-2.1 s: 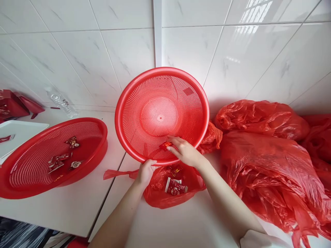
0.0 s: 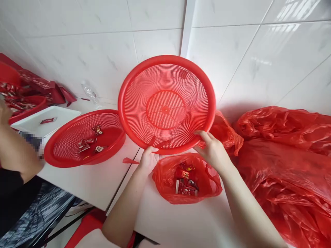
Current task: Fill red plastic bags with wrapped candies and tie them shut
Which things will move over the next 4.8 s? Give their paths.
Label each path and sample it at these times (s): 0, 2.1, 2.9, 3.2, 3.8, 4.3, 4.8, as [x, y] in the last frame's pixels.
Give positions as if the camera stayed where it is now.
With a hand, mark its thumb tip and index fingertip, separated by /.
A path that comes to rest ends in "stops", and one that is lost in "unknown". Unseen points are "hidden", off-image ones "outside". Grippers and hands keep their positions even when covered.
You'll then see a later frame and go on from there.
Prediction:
red plastic colander basket: [167, 105] [58, 189] [80, 141] stops
red plastic bag: [185, 178] [193, 183] [180, 178] [183, 176] [203, 166] [184, 163] [186, 162]
left hand: [158, 147]/[163, 142] [69, 149]/[91, 152] [161, 173]/[154, 178] [157, 170]/[151, 175] [148, 139]/[145, 144] [150, 194]/[143, 193] [163, 147]/[167, 145]
right hand: [195, 144]/[193, 132] [109, 190]/[116, 170] [195, 171]/[195, 167] [214, 178]/[214, 176] [306, 137]/[305, 111] [270, 177]/[256, 160] [217, 150]/[207, 147]

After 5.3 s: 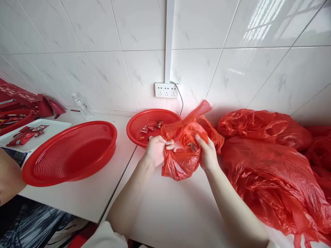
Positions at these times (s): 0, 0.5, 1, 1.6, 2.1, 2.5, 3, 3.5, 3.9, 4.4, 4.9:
red plastic bag: [182, 152] [171, 182] [173, 166] [175, 153] [177, 159] [179, 159] [176, 155] [180, 157] [177, 166] [313, 180] hidden
left hand: [169, 141]/[170, 141] [189, 159]/[183, 173] [180, 147]/[188, 169] [173, 136]/[184, 139] [172, 141]/[179, 137] [177, 144]/[181, 133] [168, 136]/[175, 139] [160, 138]/[161, 146] [164, 145]/[163, 144] [165, 145]/[165, 144] [169, 148]/[167, 147]
right hand: [196, 137]/[196, 143] [179, 167]/[182, 163] [186, 158]/[189, 160] [188, 169]/[192, 168] [179, 159]/[176, 139] [189, 144]/[188, 146] [199, 142]/[203, 151] [219, 160]/[229, 162] [177, 167]/[178, 154] outside unknown

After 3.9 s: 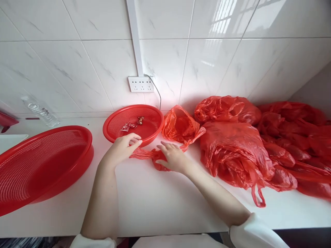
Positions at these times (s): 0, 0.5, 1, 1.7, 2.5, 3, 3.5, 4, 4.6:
red plastic bag: [159, 159] [257, 147] hidden hidden hidden hidden hidden hidden hidden
red plastic bag: hidden hidden hidden [181, 127] [156, 137] [157, 137] [154, 133] [156, 154] [150, 166]
left hand: [142, 142]/[142, 140] [144, 142]/[144, 140] [147, 143]/[147, 143] [144, 146]/[146, 146] [151, 133]/[151, 129] [131, 132]/[128, 129] [154, 137]/[155, 140] [135, 136]/[136, 137] [147, 182]/[151, 174]
right hand: [159, 160]/[159, 148] [269, 141]/[266, 130] unknown

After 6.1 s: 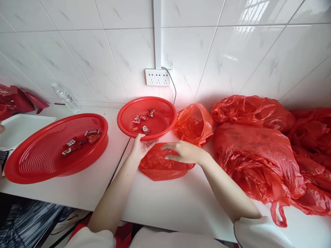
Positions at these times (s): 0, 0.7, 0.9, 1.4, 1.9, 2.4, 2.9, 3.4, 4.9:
red plastic colander basket: [147, 118] [151, 102] [156, 102] [153, 100] [148, 99] [163, 103] [155, 102] stops
red and white patterned candy packet: hidden hidden [169, 128] [174, 139] [170, 147] [158, 165] stops
red candy packet with white ends: hidden [157, 128] [157, 128] [157, 128] [157, 128] [165, 131] [171, 129] [171, 159] [171, 159]
small red and white wrapped candy: hidden hidden hidden hidden hidden hidden [159, 132] [159, 132] [163, 153]
small red and gold wrapped candy: hidden hidden hidden [153, 127] [153, 127] [153, 127] [153, 127] [153, 127] [166, 137]
left hand: [146, 134]/[152, 133] [154, 144]/[156, 137] [156, 145]/[159, 139] [152, 144]/[155, 137] [150, 142]/[152, 134] [158, 146]/[161, 139] [154, 143]/[156, 135] stops
right hand: [168, 158]/[161, 150] [178, 131]/[174, 127] [174, 133]/[170, 123] [172, 144]/[167, 137] [173, 142]/[170, 144] [166, 137]/[164, 129] [173, 128]/[168, 129] [166, 138]/[162, 136] [168, 135]/[163, 132]

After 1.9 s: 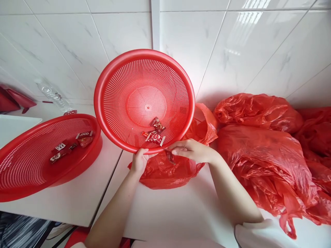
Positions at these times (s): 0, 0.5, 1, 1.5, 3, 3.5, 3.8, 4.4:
red plastic colander basket: [144, 102] [164, 108] [154, 106] [154, 106] [155, 107] [158, 108] [177, 116] [160, 110]
red and white patterned candy packet: [171, 156] [158, 177] stops
red candy packet with white ends: [156, 138] [165, 139] [173, 135] [173, 170] stops
small red and white wrapped candy: hidden hidden [159, 137] [158, 137] [163, 161] stops
small red and gold wrapped candy: [146, 134] [146, 134] [146, 134] [146, 134] [166, 142] [165, 167] stops
dark red and gold candy packet: [157, 125] [157, 125] [157, 125] [157, 125] [157, 125] [165, 130] [173, 135] [171, 134]
left hand: [148, 149]/[150, 139] [158, 153]/[160, 144] [152, 150]/[155, 140] [153, 150]/[156, 141] [154, 149]/[157, 141] [156, 151]/[159, 147] [164, 158]/[168, 157] [156, 151]/[158, 141]
right hand: [175, 151]/[171, 152] [166, 143]/[164, 133] [174, 133]/[168, 133] [167, 145]/[161, 142] [169, 139]/[163, 136] [170, 138]/[169, 135] [171, 140]/[173, 134] [174, 133]/[168, 134]

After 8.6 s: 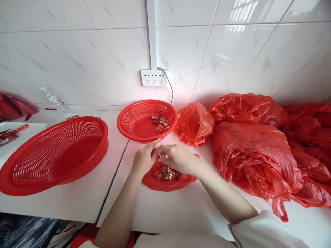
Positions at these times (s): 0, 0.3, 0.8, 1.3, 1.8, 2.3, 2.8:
red plastic bag: [170, 174] [170, 169] [173, 161] [177, 154] [183, 155] [194, 162] [164, 165]
left hand: [157, 151]/[160, 142] [172, 160]/[175, 157] [170, 158]/[167, 161] [152, 150]/[150, 148] [145, 158]/[143, 161] [135, 130]/[135, 131] [138, 190]/[141, 154]
right hand: [162, 163]/[158, 159] [187, 152]/[184, 152] [187, 137]/[186, 140] [196, 134]/[196, 134] [220, 136]/[217, 123] [229, 117]/[232, 107] [201, 164]/[196, 138]

